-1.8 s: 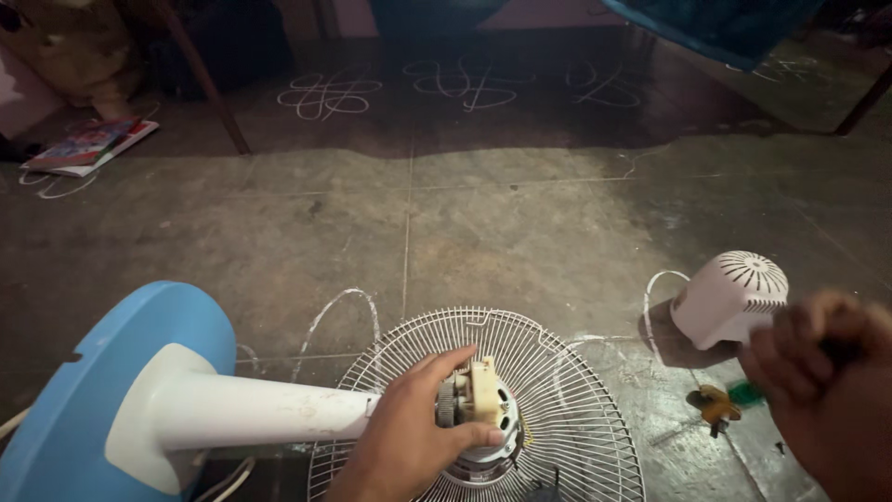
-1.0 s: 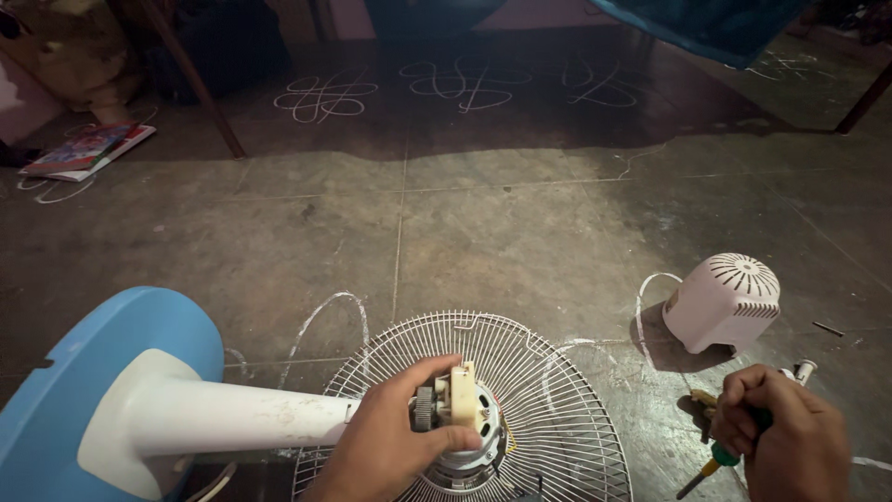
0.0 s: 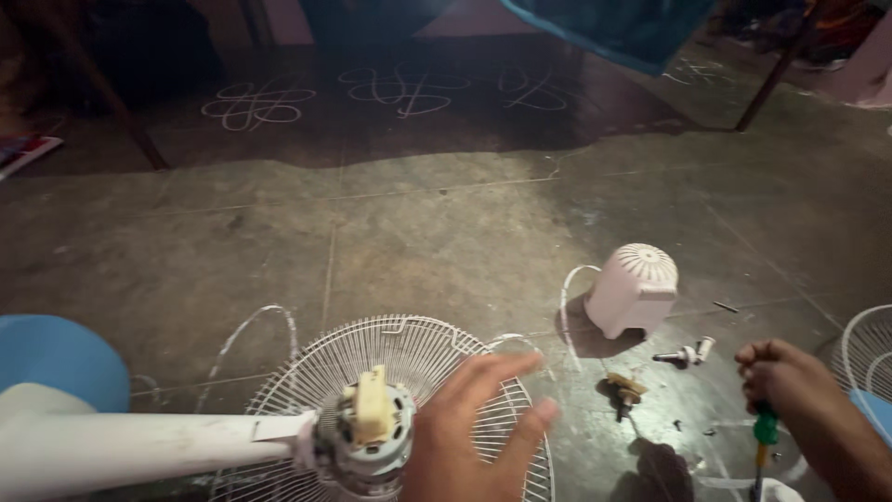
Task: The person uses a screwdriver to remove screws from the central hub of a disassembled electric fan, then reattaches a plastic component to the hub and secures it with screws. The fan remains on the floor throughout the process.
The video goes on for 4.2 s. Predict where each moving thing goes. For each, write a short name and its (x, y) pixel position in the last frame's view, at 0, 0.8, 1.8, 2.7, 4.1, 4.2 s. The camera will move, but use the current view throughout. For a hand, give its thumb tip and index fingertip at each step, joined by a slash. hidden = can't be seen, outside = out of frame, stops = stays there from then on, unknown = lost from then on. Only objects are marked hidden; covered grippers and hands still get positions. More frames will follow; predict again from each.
green and yellow screwdriver: (765, 432) (797, 468) (805, 466) (583, 468) hidden hidden
small dark screw: (707, 432) hidden hidden (430, 461) hidden hidden
left hand: (548, 408)/(535, 358) (709, 441)/(679, 415) (695, 386)/(688, 383) (439, 480)/(428, 445) (338, 418)/(334, 376) (334, 417)/(332, 376)
right hand: (750, 377)/(739, 369) (758, 405)/(743, 385) (730, 376)/(728, 385) (505, 482)/(488, 446) (374, 450)/(345, 426) (375, 448)/(346, 425)

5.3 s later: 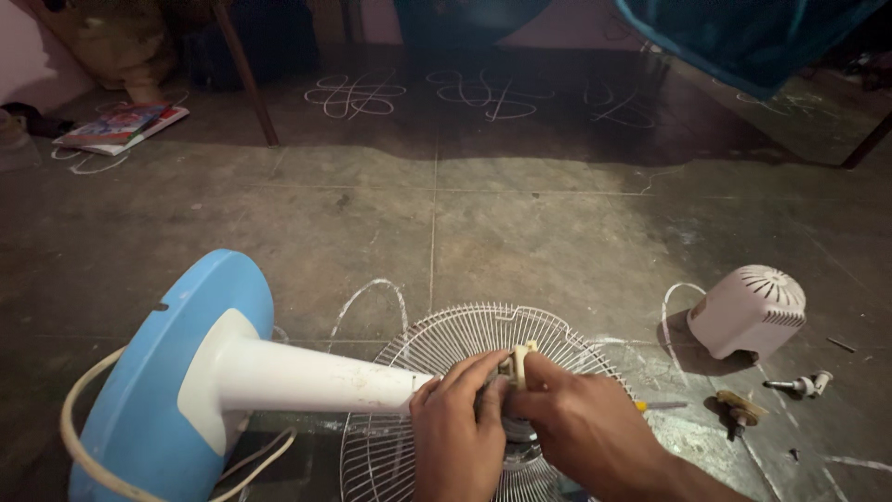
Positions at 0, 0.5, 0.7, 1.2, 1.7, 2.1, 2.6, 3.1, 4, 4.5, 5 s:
green and yellow screwdriver: (637, 406) (619, 372) (622, 378) (637, 401) (563, 359) (552, 358) (531, 345) (542, 353) (537, 354) (537, 369) (543, 362)
left hand: (502, 379)/(504, 344) (502, 381)/(497, 345) (499, 380)/(495, 348) (501, 384)/(497, 355) (499, 377)/(496, 350) (499, 377)/(496, 349) (501, 378)/(498, 350) (498, 379)/(498, 351) (547, 387)/(526, 356) (539, 384)/(536, 356) (543, 376)/(536, 357)
right hand: (535, 420)/(512, 409) (538, 427)/(505, 396) (544, 428)/(508, 401) (628, 328)/(622, 356) (583, 264)/(604, 318) (573, 260)/(592, 314) (539, 286)/(535, 305) (514, 324)/(501, 305) (521, 339)/(526, 323) (527, 379)/(497, 334) (505, 319)/(567, 330)

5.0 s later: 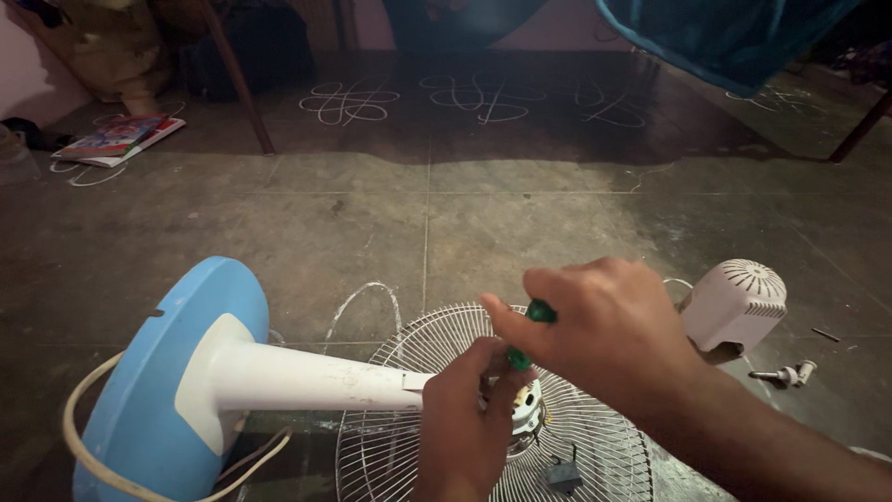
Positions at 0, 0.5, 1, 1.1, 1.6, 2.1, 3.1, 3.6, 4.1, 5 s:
green and yellow screwdriver: (520, 356) (523, 362) (515, 370) (513, 371) (506, 378) (513, 357) (503, 388) (515, 383) (505, 389) (506, 376)
left hand: (523, 370)/(517, 353) (522, 379)/(526, 352) (510, 393)/(511, 365) (513, 392)/(506, 369) (486, 385)/(487, 351) (485, 387)/(487, 359) stops
right hand: (483, 316)/(542, 325) (517, 363)/(528, 357) (541, 392)/(510, 375) (535, 393)/(531, 372) (532, 370)/(520, 367) (536, 355)/(525, 329) (528, 366)/(542, 348) (552, 383)/(510, 359) (545, 378)/(526, 373) (533, 371)/(534, 360)

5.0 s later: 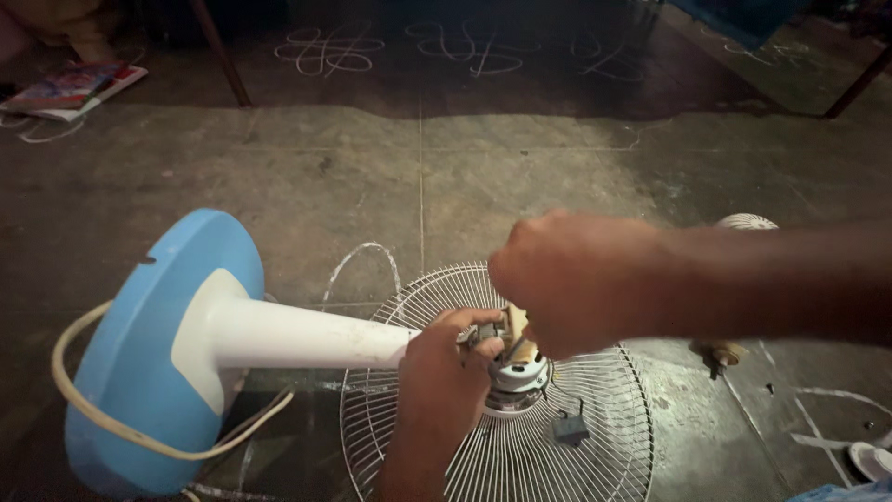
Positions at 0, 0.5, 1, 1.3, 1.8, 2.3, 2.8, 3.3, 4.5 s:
green and yellow screwdriver: (524, 335) (542, 343) (548, 319) (538, 343) (512, 361) (546, 329) (508, 358) (528, 345) (518, 349)
right hand: (554, 329)/(553, 318) (555, 308)/(570, 320) (542, 341)/(555, 323) (562, 335)/(535, 329) (568, 338)/(555, 333) (572, 328)/(538, 317) (563, 352)/(556, 339) (568, 355)/(541, 331) (566, 322)/(560, 304)

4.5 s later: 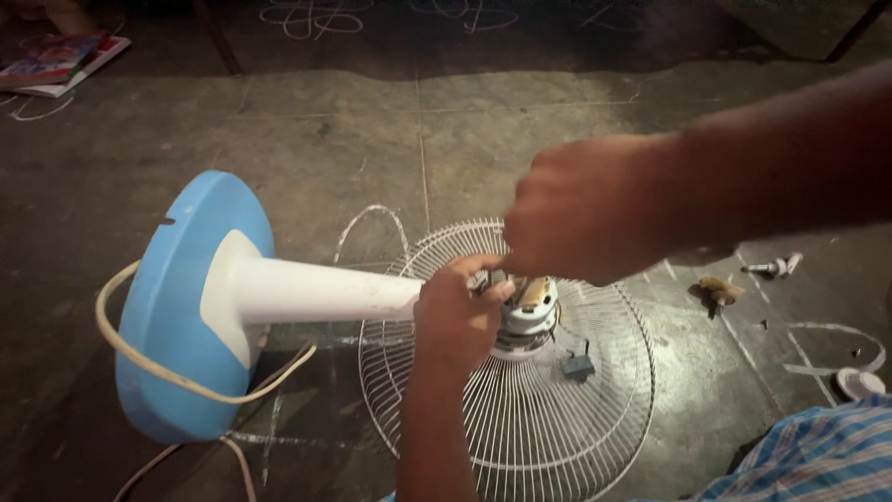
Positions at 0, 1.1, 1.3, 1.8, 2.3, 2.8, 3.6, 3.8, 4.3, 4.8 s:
green and yellow screwdriver: (525, 284) hidden hidden (626, 201) (615, 245) (609, 250) (603, 256) (588, 259) (579, 254) (580, 257)
left hand: (508, 288)/(497, 265) (504, 295)/(502, 268) (505, 307)/(499, 269) (511, 317)/(503, 266) (512, 309)/(499, 268) (519, 306)/(504, 262) (521, 309)/(506, 268) (519, 310)/(503, 272) (530, 318)/(498, 264) (549, 276)/(521, 244)
right hand: (572, 255)/(567, 238) (531, 285)/(547, 262) (535, 295)/(545, 270) (605, 219)/(642, 210) (619, 271)/(618, 256) (618, 273)/(623, 259) (615, 275)/(612, 255) (603, 269)/(612, 253) (593, 243)/(602, 230) (596, 237)/(601, 236)

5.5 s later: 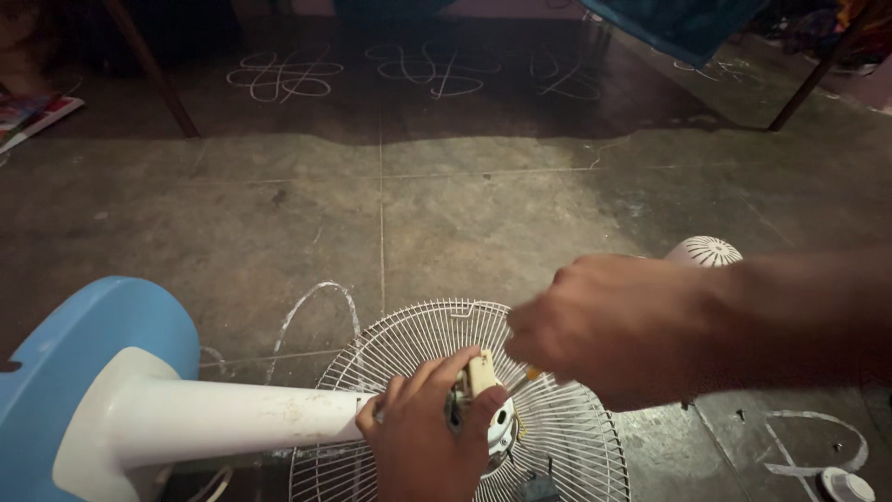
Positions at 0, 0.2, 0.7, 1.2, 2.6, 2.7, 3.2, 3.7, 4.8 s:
green and yellow screwdriver: (534, 372) (533, 372) (532, 372) (530, 372) hidden hidden hidden (548, 381) (665, 394)
left hand: (506, 387)/(472, 345) (506, 392)/(469, 346) (504, 384)/(469, 341) (510, 387)/(470, 344) (501, 382)/(471, 342) (506, 392)/(470, 341) (506, 378)/(473, 333) (466, 378)/(466, 347) (470, 381)/(448, 357)
right hand: (564, 379)/(557, 361) (545, 373)/(555, 359) (530, 353)/(545, 323) (557, 369)/(581, 354) (546, 384)/(559, 364) (565, 386)/(566, 368) (569, 366)/(577, 354) (541, 374)/(594, 365) (664, 413)/(665, 399)

